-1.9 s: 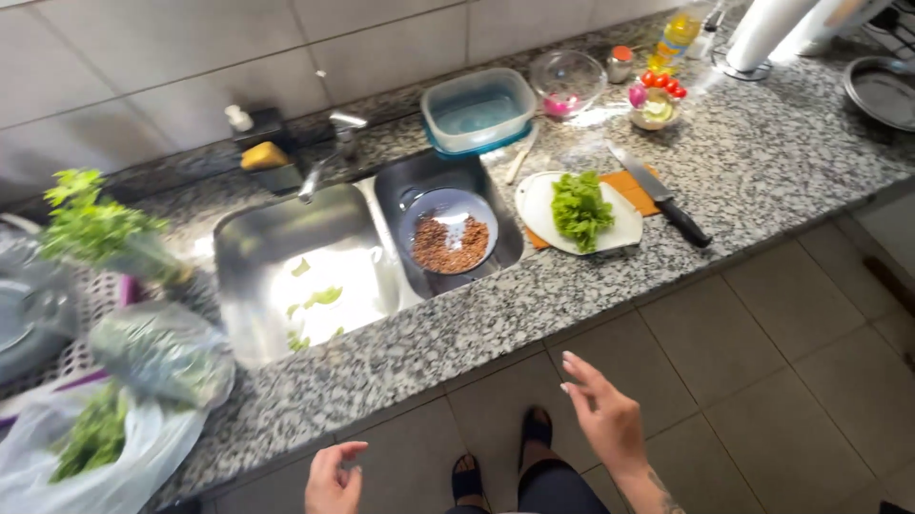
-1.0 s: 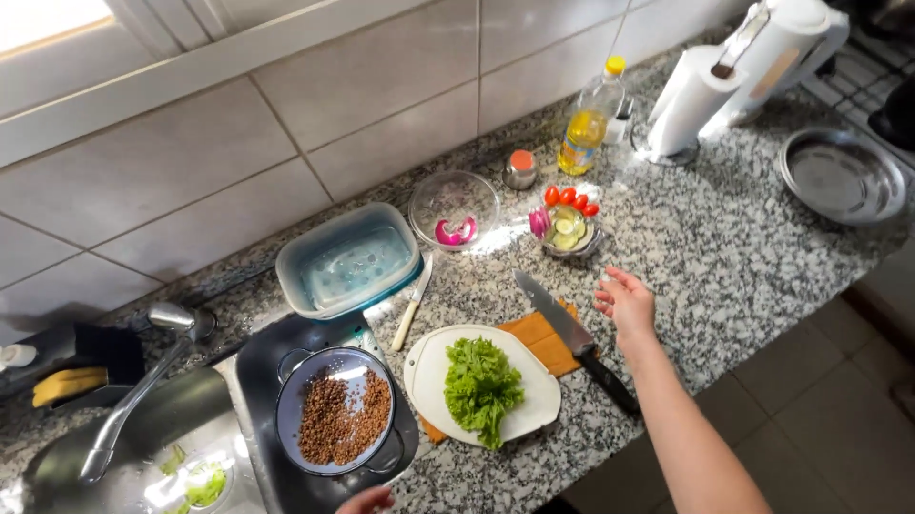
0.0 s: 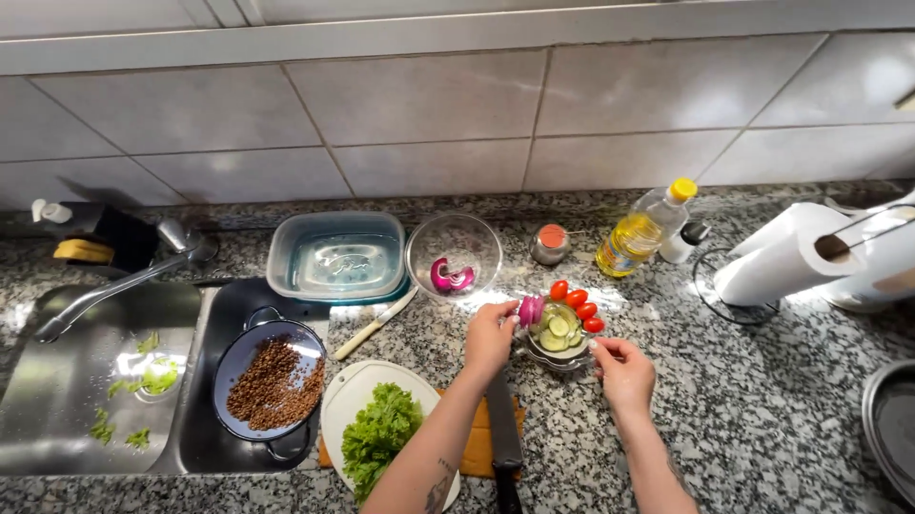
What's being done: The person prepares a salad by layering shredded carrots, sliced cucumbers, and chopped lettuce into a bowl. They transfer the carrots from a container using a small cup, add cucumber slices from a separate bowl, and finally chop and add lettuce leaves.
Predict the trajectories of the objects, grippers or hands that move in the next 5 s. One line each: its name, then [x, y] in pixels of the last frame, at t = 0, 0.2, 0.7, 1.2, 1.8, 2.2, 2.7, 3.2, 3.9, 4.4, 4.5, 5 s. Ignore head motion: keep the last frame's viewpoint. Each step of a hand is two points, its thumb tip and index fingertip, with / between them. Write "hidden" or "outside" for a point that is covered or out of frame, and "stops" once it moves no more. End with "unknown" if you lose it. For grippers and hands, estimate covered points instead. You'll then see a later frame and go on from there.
clear plastic tray with cherry tomatoes and red onion: [559, 326] [556, 321] [450, 254] [451, 258] [449, 252] [450, 256] [441, 256] [451, 350] [582, 409] [616, 404] [628, 407] [691, 450]
left hand: [514, 318]/[516, 303] [500, 311]/[506, 294] [405, 266]/[403, 253] [404, 262]/[403, 254] [414, 273]/[404, 250] [408, 277]/[403, 252] [398, 278]/[390, 255] [404, 369]/[401, 339] [533, 417]/[533, 393] [541, 377]/[542, 373] [546, 341]/[542, 335] [548, 229]/[545, 229]
right hand: [590, 345]/[598, 342] [587, 337]/[586, 332] [491, 262]/[494, 259] [489, 267]/[494, 268] [486, 262]/[494, 263] [490, 269]/[496, 273] [480, 262]/[484, 259] [491, 360]/[500, 348] [621, 436]/[627, 437] [652, 442]/[657, 436] [668, 444]/[668, 434] [730, 488]/[740, 488]

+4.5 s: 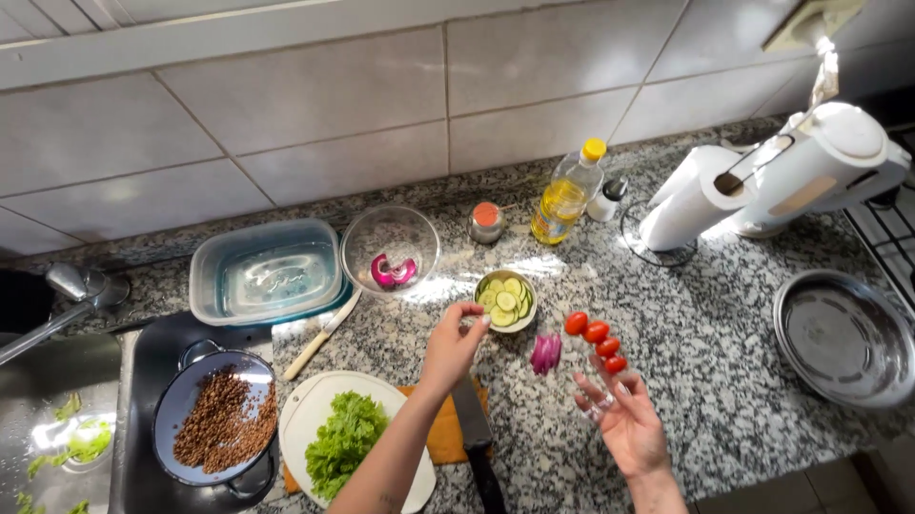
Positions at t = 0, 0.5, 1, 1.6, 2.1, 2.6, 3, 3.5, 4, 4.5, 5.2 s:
clear plastic tray with cherry tomatoes and red onion: [576, 360] [639, 387] [620, 346] [496, 243] [495, 238] [500, 240] [500, 247] stops
small white bowl of cucumber slices: [505, 301] [505, 301] [505, 301] [505, 301] [505, 301] [505, 301] [505, 301] [505, 301] [505, 301] [506, 300] [577, 493]
left hand: [489, 314]/[485, 309] [478, 205]/[476, 206] [507, 240]/[488, 183] [464, 266]/[458, 251] [472, 258]/[456, 247] [477, 269]/[460, 255] [476, 274]/[460, 259] [475, 275]/[455, 259] [479, 274]/[459, 260] [460, 308]/[445, 293] [562, 485]/[580, 434]
right hand: [616, 386]/[614, 377] [676, 413]/[684, 411] [657, 370]/[661, 359] [534, 241]/[539, 243] [527, 245]/[534, 244] [528, 255]/[534, 251] [528, 259]/[535, 256] [533, 255]/[537, 256] [546, 250]/[540, 259] [529, 311]/[534, 301] outside/[633, 501]

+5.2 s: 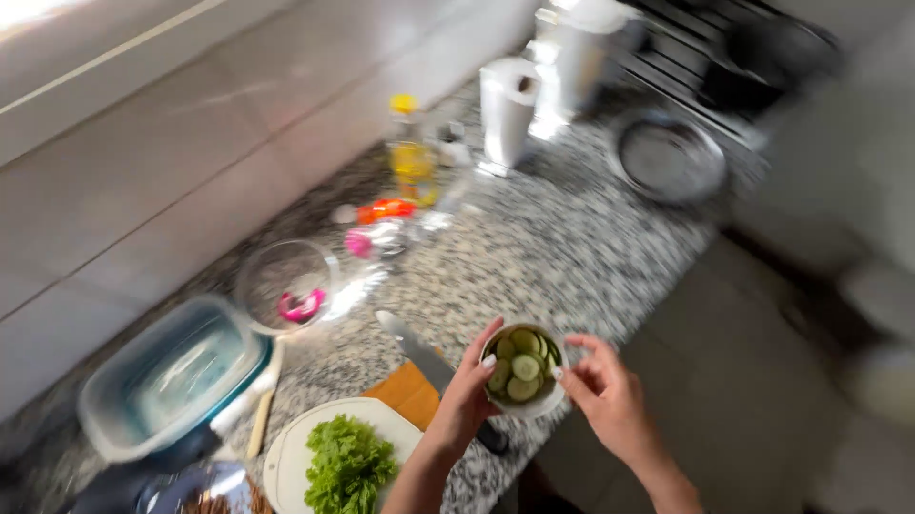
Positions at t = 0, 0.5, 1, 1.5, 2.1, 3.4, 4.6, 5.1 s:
small white bowl of cucumber slices: [522, 368] outside outside outside outside outside outside outside
left hand: [496, 362]/[502, 324] outside outside outside outside outside outside outside
right hand: [563, 376]/[568, 350] outside outside unknown

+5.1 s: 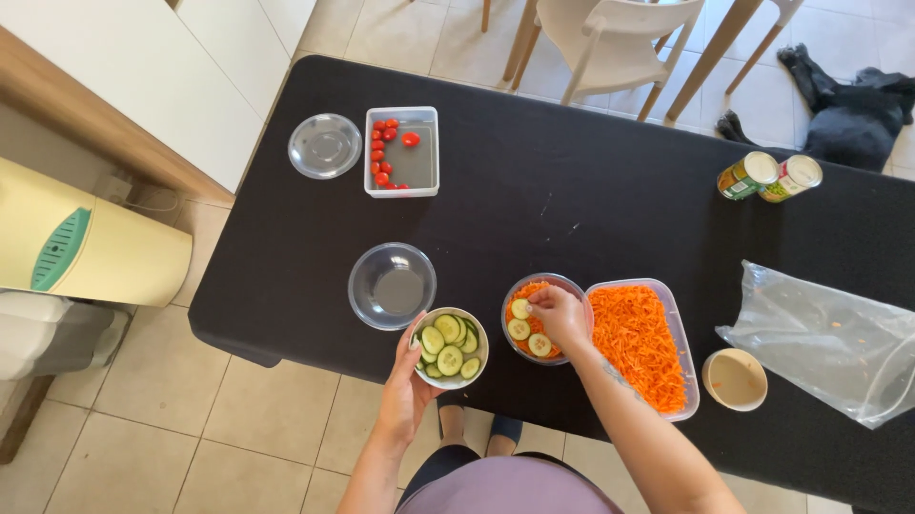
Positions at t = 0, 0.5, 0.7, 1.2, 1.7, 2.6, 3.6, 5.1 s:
small white bowl of cucumber slices: [449, 347] [464, 346] [473, 345] [467, 342] [462, 339] [477, 343] [485, 348] [485, 356]
left hand: [420, 345]/[426, 314] [434, 341]/[440, 311] [448, 336]/[456, 305] [439, 336]/[443, 308] [431, 336]/[436, 307] [450, 336]/[455, 310] [461, 339]/[468, 310] [463, 344]/[471, 313]
right hand: [530, 306]/[531, 304] [482, 314]/[489, 310] [460, 338]/[465, 326] [552, 288]/[550, 288] [541, 298]/[538, 290] [557, 299]/[554, 293] [494, 331]/[503, 325] [491, 367]/[495, 362]

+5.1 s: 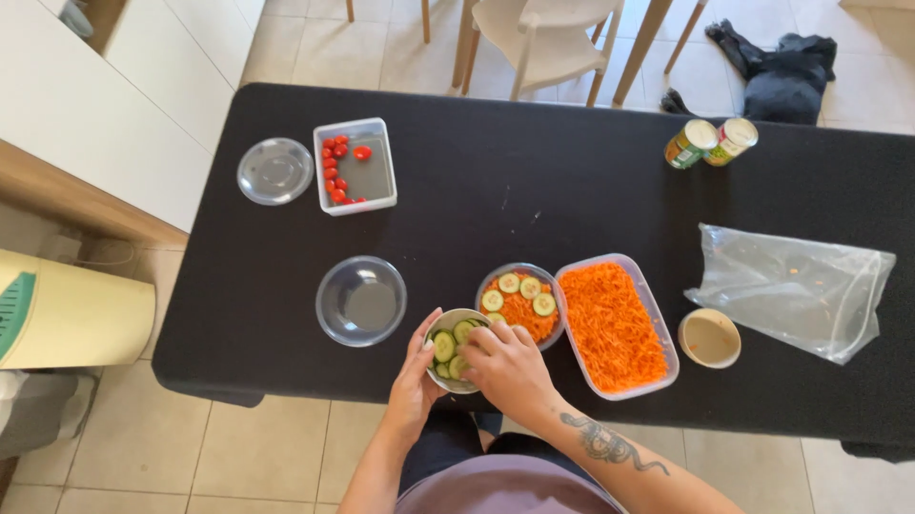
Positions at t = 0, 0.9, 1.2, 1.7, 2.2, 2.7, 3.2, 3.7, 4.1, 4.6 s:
small white bowl of cucumber slices: [459, 350] [444, 354] [446, 353] [471, 353] [445, 351] [442, 351] [438, 349] [460, 344] [453, 346] [432, 342]
left hand: [434, 341]/[440, 309] [416, 352]/[417, 322] [417, 352]/[420, 321] [449, 347]/[451, 316] [418, 349]/[421, 321] [413, 348]/[416, 320] [408, 348]/[411, 320] [432, 340]/[435, 311] [428, 340]/[434, 312] [403, 340]/[409, 314]
right hand: [467, 360]/[470, 355] [535, 325]/[531, 317] [525, 327]/[524, 317] [483, 338]/[482, 334] [542, 323]/[536, 320] [516, 328]/[517, 321] [537, 315]/[536, 316] [469, 331]/[471, 326] [446, 345]/[450, 345] [515, 300]/[512, 297]

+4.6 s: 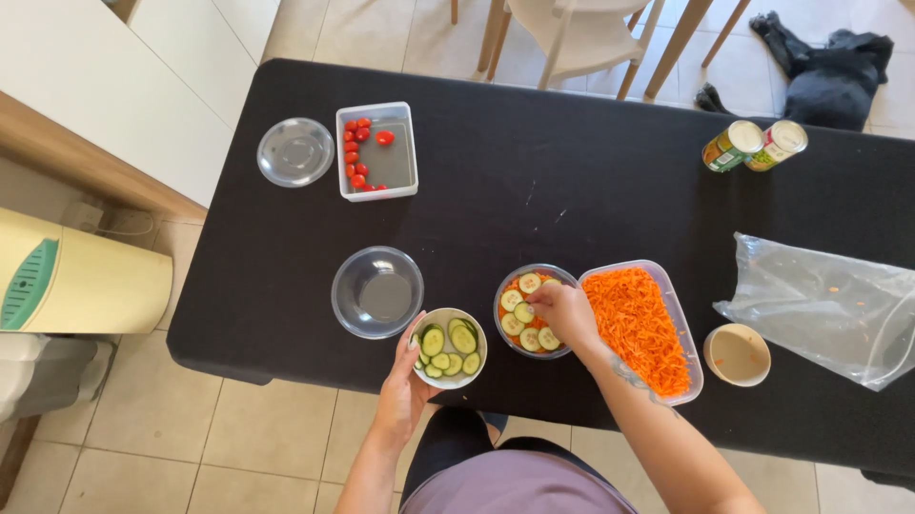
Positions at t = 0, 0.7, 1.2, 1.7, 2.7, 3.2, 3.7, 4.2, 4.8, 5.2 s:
small white bowl of cucumber slices: [448, 347] [469, 347] [456, 347] [455, 345] [457, 348] [464, 343] [476, 351] [466, 351] [470, 348] [473, 350]
left hand: [418, 344]/[424, 316] [441, 339]/[445, 310] [428, 342]/[432, 314] [425, 341]/[430, 313] [429, 342]/[434, 314] [435, 339]/[439, 309] [451, 343]/[455, 314] [439, 344]/[442, 314] [442, 343]/[447, 314] [448, 343]/[454, 313]
right hand: [534, 305]/[531, 301] [491, 337]/[484, 331] [530, 293]/[529, 284] [534, 290]/[535, 274] [546, 292]/[546, 287] [523, 300]/[519, 300] [495, 346]/[486, 339] [549, 302]/[549, 299] [514, 311]/[516, 312] [470, 345]/[460, 335]

